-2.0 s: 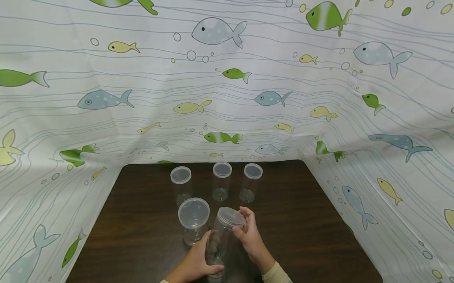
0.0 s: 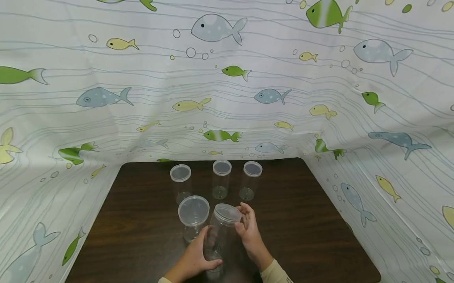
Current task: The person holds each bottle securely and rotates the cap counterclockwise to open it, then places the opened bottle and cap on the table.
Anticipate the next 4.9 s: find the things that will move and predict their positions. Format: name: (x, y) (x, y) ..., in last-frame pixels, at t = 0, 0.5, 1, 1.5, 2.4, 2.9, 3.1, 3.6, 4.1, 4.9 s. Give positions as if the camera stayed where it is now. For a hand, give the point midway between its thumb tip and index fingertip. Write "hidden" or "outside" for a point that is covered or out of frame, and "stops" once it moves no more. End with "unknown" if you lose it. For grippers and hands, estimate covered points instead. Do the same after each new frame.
translucent round screw lid: (228, 213) (230, 215) (229, 214) (228, 215) (229, 215) (229, 214) (229, 214) (230, 214) (230, 215) (256, 204)
right hand: (235, 213) (231, 217) (232, 213) (232, 217) (232, 217) (233, 216) (232, 216) (234, 217) (234, 216) (258, 204)

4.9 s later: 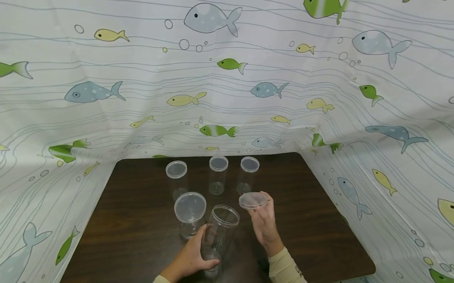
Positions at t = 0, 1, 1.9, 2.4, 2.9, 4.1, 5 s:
clear plastic jar: (218, 238) (215, 236) (216, 236) (221, 232) (228, 232) (231, 219) (237, 207)
translucent round screw lid: (253, 200) (266, 217) stops
left hand: (212, 245) (210, 244) (210, 243) (214, 239) (222, 238) (225, 228) (231, 216)
right hand: (255, 200) (261, 218) (229, 226) (238, 224) (246, 222) (248, 184) (244, 177)

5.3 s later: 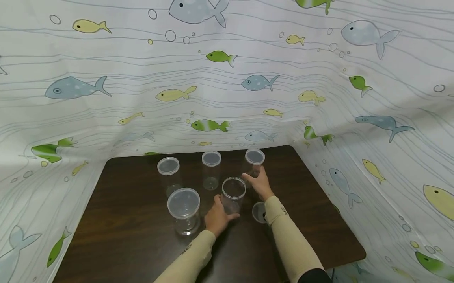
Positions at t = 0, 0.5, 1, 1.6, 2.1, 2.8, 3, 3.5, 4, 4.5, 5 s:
clear plastic jar: (251, 171) (261, 162) (222, 196) (211, 206) (214, 207) (213, 213) stops
translucent round screw lid: (255, 156) (270, 145) (237, 175) (222, 184) (228, 187) (226, 191) (225, 189) (224, 189) (226, 191) (221, 187) (224, 188)
left hand: (226, 208) (222, 200) (209, 196) (209, 208) (213, 209) (218, 217) (215, 213) stops
right hand: (246, 171) (256, 161) (219, 198) (209, 206) (228, 187) (222, 189) (227, 190) (225, 194) (221, 191) (231, 188) (222, 189)

